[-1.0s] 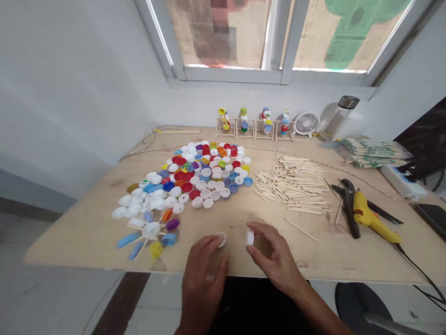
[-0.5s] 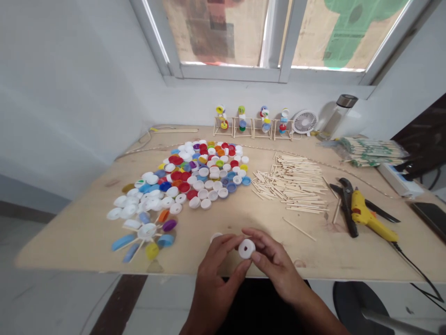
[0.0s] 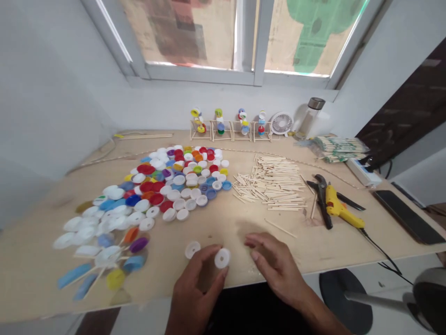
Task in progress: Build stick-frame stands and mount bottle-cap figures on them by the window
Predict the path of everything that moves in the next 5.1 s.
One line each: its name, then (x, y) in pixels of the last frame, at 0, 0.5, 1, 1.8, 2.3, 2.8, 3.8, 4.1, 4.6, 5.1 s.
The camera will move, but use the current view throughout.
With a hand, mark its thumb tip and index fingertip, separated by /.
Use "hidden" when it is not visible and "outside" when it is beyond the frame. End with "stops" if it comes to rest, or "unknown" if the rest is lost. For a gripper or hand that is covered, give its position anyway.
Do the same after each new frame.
white bottle cap with hole: (222, 258) (228, 247) (225, 242) (223, 240) (196, 237) (182, 233) stops
thin wooden stick: (280, 228) (278, 227) (277, 222) (274, 215) (273, 216) (270, 217) (241, 247) (242, 253) (242, 253) (238, 233)
thin wooden stick: hidden hidden hidden hidden hidden hidden hidden hidden (280, 212) (254, 232)
left hand: (223, 269)/(217, 251) (226, 255)/(225, 241) (224, 250)/(223, 235) (220, 248)/(222, 232) (194, 245)/(194, 232) (206, 255)/(210, 239) (243, 238)/(242, 246) (245, 242)/(242, 248) (244, 244)/(243, 248) (236, 238)/(237, 242)
right hand: (253, 255)/(246, 240) (283, 231)/(282, 230) (281, 221)/(281, 227) (278, 216)/(278, 220) (278, 216)/(278, 220) (278, 219)/(276, 225) (293, 212)/(288, 214) (291, 209)/(289, 214) (291, 213)/(289, 218) (267, 239)/(266, 245)

